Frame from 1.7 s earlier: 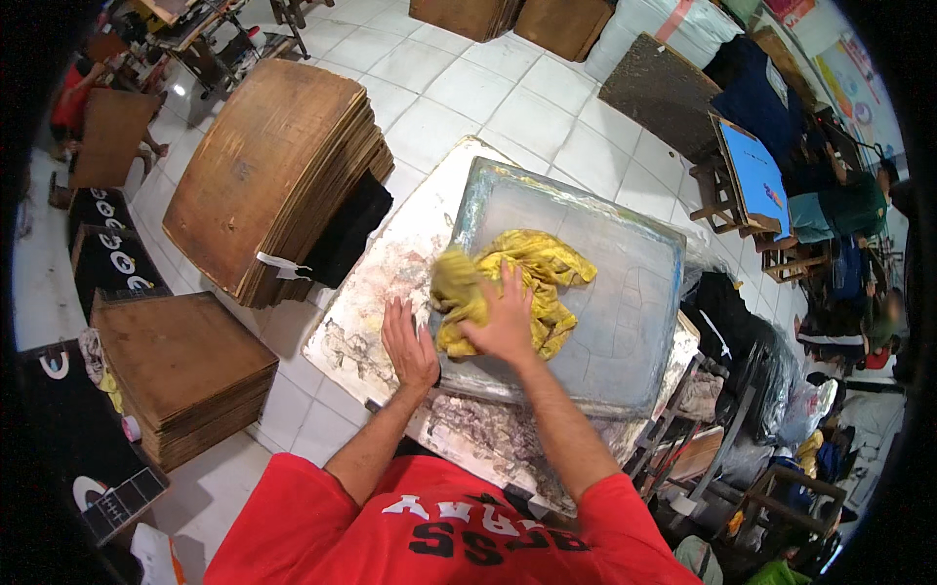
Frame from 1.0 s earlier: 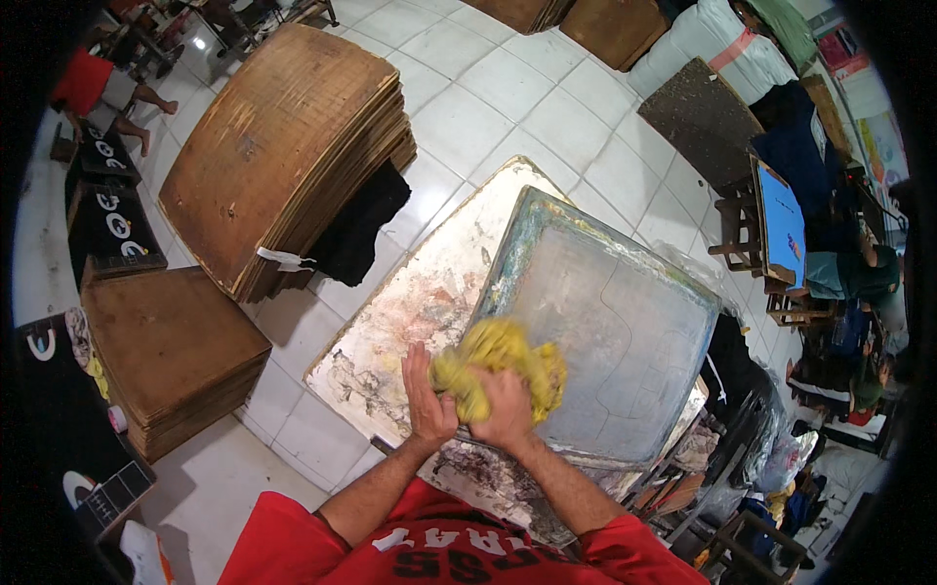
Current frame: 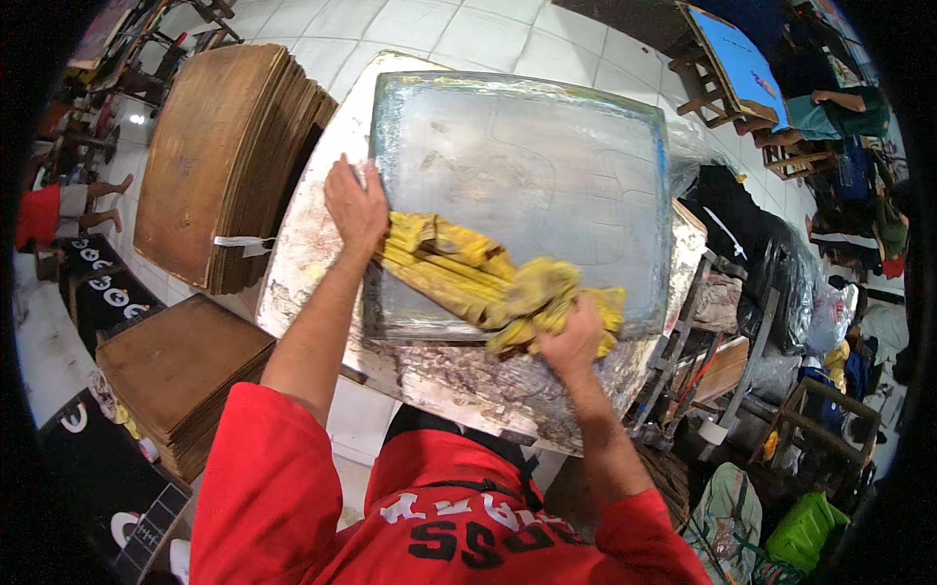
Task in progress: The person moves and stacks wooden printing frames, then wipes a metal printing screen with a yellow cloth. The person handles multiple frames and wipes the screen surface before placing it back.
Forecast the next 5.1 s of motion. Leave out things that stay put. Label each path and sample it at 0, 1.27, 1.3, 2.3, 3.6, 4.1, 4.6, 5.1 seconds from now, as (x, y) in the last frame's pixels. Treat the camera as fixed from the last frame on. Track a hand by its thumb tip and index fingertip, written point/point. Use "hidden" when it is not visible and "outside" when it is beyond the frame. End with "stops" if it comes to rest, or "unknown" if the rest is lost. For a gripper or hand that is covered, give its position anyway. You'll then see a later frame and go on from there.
metal printing screen: (520, 202) (517, 204) (516, 201) (517, 213) (512, 215) (520, 202) (542, 111) (645, 337)
yellow cloth: (505, 285) (577, 80) (620, 88) (678, 238) (634, 112) (683, 233) (674, 422) hidden
left hand: (378, 168)/(349, 156) (373, 169)/(355, 156) (374, 170)/(355, 156) (372, 157)/(347, 147) (375, 164)/(350, 148) (349, 128)/(361, 139) unknown
right hand: (533, 317)/(556, 298) (533, 106)/(542, 75) (570, 104)/(582, 78) (656, 261)/(675, 271) (646, 123)/(652, 120) (720, 228)/(699, 214) (731, 456)/(729, 418) unknown

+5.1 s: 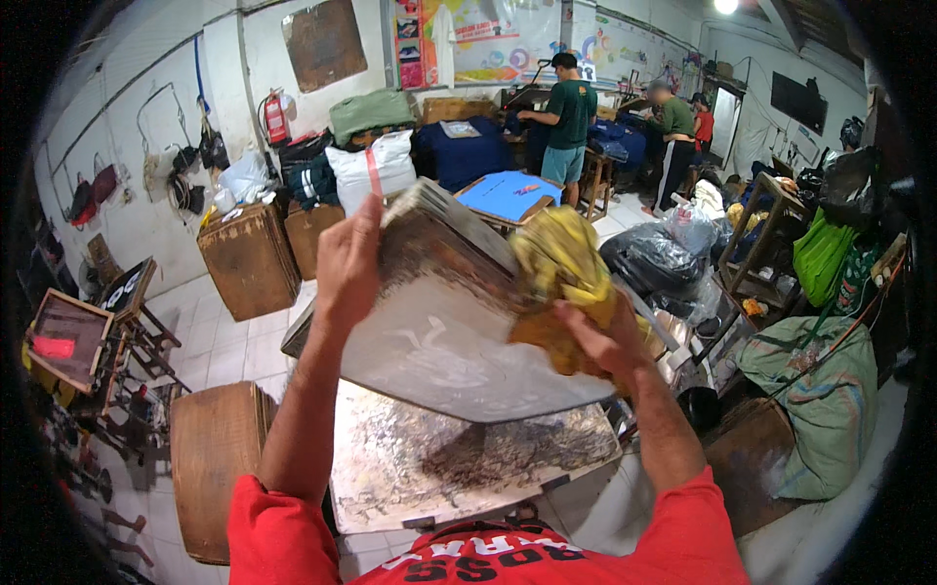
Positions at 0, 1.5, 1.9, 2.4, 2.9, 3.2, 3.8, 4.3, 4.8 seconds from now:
metal printing screen: (447, 329) (496, 309) (510, 304) (456, 359) (469, 391) (467, 372) (396, 414) (435, 402) (470, 371)
yellow cloth: (564, 285) (550, 214) (552, 192) (582, 317) (598, 311) (580, 215) (401, 268) (380, 263) (391, 238)
left hand: (368, 200)/(390, 237) (383, 163)/(397, 189) (421, 193)/(413, 170) (175, 345)/(192, 319) (202, 445)/(211, 411) (267, 441)/(279, 421) (282, 301)/(316, 290) (264, 270)/(322, 266) (293, 249)/(337, 251)
right hand: (551, 312)/(551, 280) (536, 261)/(536, 220) (548, 230)/(551, 185) (588, 332)/(588, 307) (612, 272)/(602, 261) (581, 193)/(568, 179) (430, 332)/(435, 282) (419, 317)/(414, 273) (440, 277)/(435, 245)

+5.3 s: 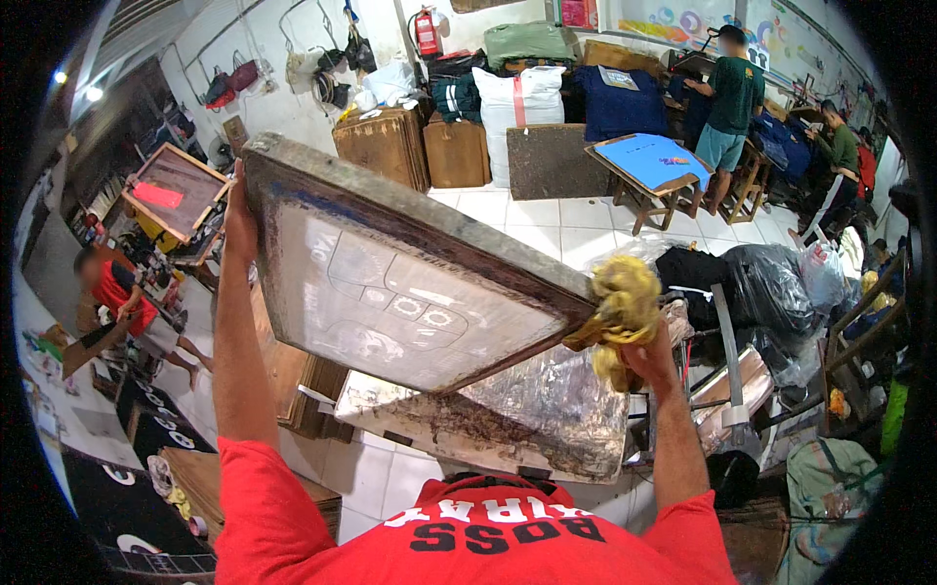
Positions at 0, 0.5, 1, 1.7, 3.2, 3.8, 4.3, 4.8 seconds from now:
metal printing screen: (410, 285) (400, 304) (301, 300) (352, 277) (279, 285) (307, 289) (304, 302) (291, 306)
yellow cloth: (622, 314) (572, 172) (312, 162) (383, 212) (271, 163) (265, 190) (254, 181) (463, 285)
left hand: (231, 175)/(256, 157) (251, 287)/(267, 267) (255, 174)/(289, 191) (228, 161)/(263, 162) (216, 182)/(264, 181) (203, 191)/(258, 178) (205, 192)/(251, 181) (165, 253)/(169, 244)
right hand: (613, 332)/(619, 299) (550, 190)/(554, 169) (314, 203)/(319, 176) (379, 239)/(384, 201) (276, 206)/(290, 177) (285, 212)/(281, 201) (257, 208)/(269, 207) (456, 269)/(467, 253)

